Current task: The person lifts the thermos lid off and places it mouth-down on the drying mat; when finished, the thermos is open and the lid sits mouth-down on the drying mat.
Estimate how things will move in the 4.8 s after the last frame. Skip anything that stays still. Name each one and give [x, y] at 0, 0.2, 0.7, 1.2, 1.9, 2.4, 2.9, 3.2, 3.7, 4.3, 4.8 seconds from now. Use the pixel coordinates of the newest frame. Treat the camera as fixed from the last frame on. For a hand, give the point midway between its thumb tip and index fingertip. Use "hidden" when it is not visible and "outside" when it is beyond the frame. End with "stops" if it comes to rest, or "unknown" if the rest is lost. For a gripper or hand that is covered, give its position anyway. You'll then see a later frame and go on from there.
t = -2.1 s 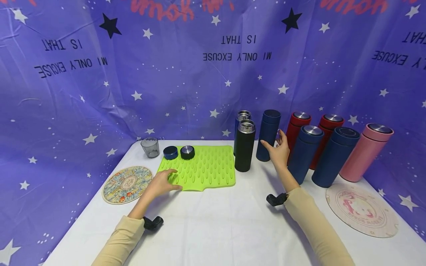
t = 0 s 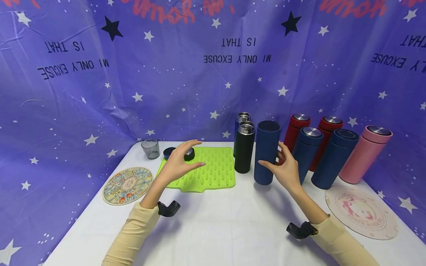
navy blue thermos body: [266, 158] [260, 161] [247, 160] [249, 170] [251, 171] [251, 172] [254, 167] [254, 171] [259, 166] [255, 169] [256, 169]
navy lid with dark top: [268, 129] [258, 134] [229, 145] [220, 163] [219, 166] [219, 167] [220, 159] [220, 165] [220, 161] [221, 165] [220, 165]
left hand: [202, 154] [210, 150] [217, 150] [222, 163] [221, 168] [221, 169] [222, 160] [223, 167] [222, 160] [223, 165] [223, 166]
right hand: [268, 150] [260, 154] [244, 160] [241, 168] [244, 173] [244, 174] [246, 169] stops

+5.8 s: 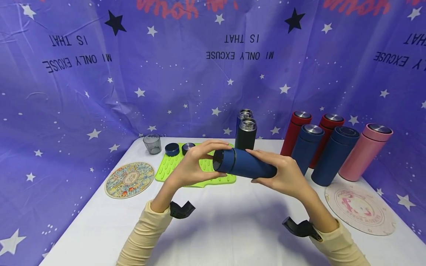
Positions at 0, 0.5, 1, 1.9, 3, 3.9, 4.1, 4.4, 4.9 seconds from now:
navy blue thermos body: [258, 166] [258, 164] [258, 163] [257, 155] [260, 156] [258, 154] [256, 154] [253, 155] [250, 156]
navy lid with dark top: [224, 160] [224, 159] [224, 157] [215, 147] [206, 144] [205, 146] [206, 148] stops
left hand: [226, 162] [226, 161] [225, 159] [216, 147] [208, 143] [206, 145] stops
right hand: [250, 168] [250, 168] [250, 166] [257, 157] [260, 153] [259, 151] [257, 151] [255, 152] [251, 153]

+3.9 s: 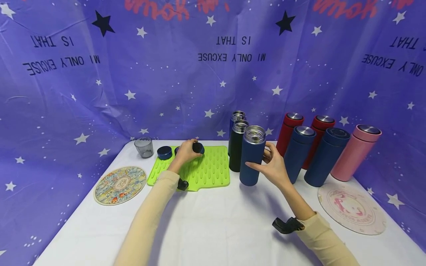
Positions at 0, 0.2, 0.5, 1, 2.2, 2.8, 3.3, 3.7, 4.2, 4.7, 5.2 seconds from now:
navy blue thermos body: [252, 157] [249, 156] [246, 157] [243, 158] [240, 163] stops
navy blue thermos body: [296, 158] [296, 158] [296, 158] [296, 158] [296, 158] [296, 158] [296, 158] [296, 159] [295, 160] [292, 161] [272, 166]
navy lid with silver top: [304, 134] [304, 134] [304, 134] [304, 134] [304, 134] [304, 134] [304, 134] [305, 135] [304, 135] [300, 133] [273, 136]
left hand: [199, 148] [199, 149] [200, 150] [199, 149] [172, 178] [172, 180] [172, 180] [172, 181] [171, 177] [177, 162] [199, 152]
right hand: [252, 154] [251, 153] [248, 154] [244, 155] [253, 161] [291, 157] [310, 150] [301, 152] [301, 151] [297, 152] [274, 156]

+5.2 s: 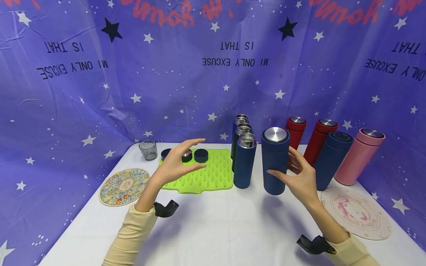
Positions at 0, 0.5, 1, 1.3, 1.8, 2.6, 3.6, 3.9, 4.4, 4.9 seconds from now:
navy blue thermos body: [275, 167] [253, 164] [249, 170] [249, 173] [251, 172] [257, 167] [261, 167] [261, 169] [264, 164] [263, 167]
navy lid with silver top: [276, 138] [236, 143] [222, 165] [221, 168] [222, 168] [221, 162] [221, 162] [224, 166] stops
left hand: [203, 153] [212, 152] [224, 166] [224, 170] [226, 171] [225, 163] [224, 162] [225, 168] [226, 163] [227, 167]
right hand: [277, 158] [249, 160] [241, 170] [239, 173] [240, 174] [242, 170] [243, 169] [246, 170] stops

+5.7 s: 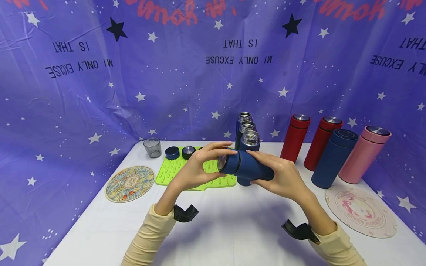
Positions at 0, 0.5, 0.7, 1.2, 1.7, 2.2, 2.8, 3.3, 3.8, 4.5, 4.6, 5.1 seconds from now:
navy blue thermos body: [260, 168] [269, 162] [267, 166] [266, 167] [269, 162] [279, 149] [288, 147] [283, 146] [273, 142] [266, 138] [266, 137] [261, 137]
navy lid with silver top: [228, 163] [229, 159] [229, 164] [228, 163] [223, 154] [219, 154] [218, 147] [222, 148] [223, 150] [224, 152] stops
left hand: [229, 165] [230, 161] [231, 165] [230, 165] [224, 155] [220, 155] [220, 147] [223, 148] [223, 150] [223, 153] stops
right hand: [250, 168] [251, 165] [252, 167] [252, 168] [260, 162] [274, 150] [285, 140] [283, 137] [275, 134] [268, 131] [267, 130] [263, 131]

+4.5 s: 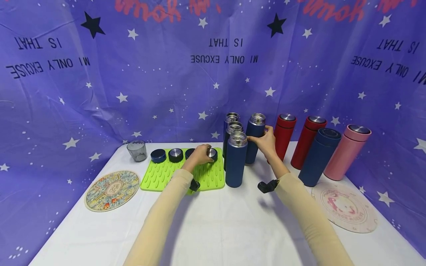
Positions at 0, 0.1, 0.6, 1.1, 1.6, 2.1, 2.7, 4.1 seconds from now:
red thermos with lid: [282, 137] [282, 137] [282, 137] [282, 137] [282, 137] [282, 137] [280, 140] [276, 146]
left hand: [211, 154] [211, 154] [208, 154] [198, 163] [178, 177] [173, 182] [173, 183] [196, 149]
right hand: [255, 131] [255, 130] [250, 131] [251, 133] [261, 135] [286, 126] [286, 133] [281, 139]

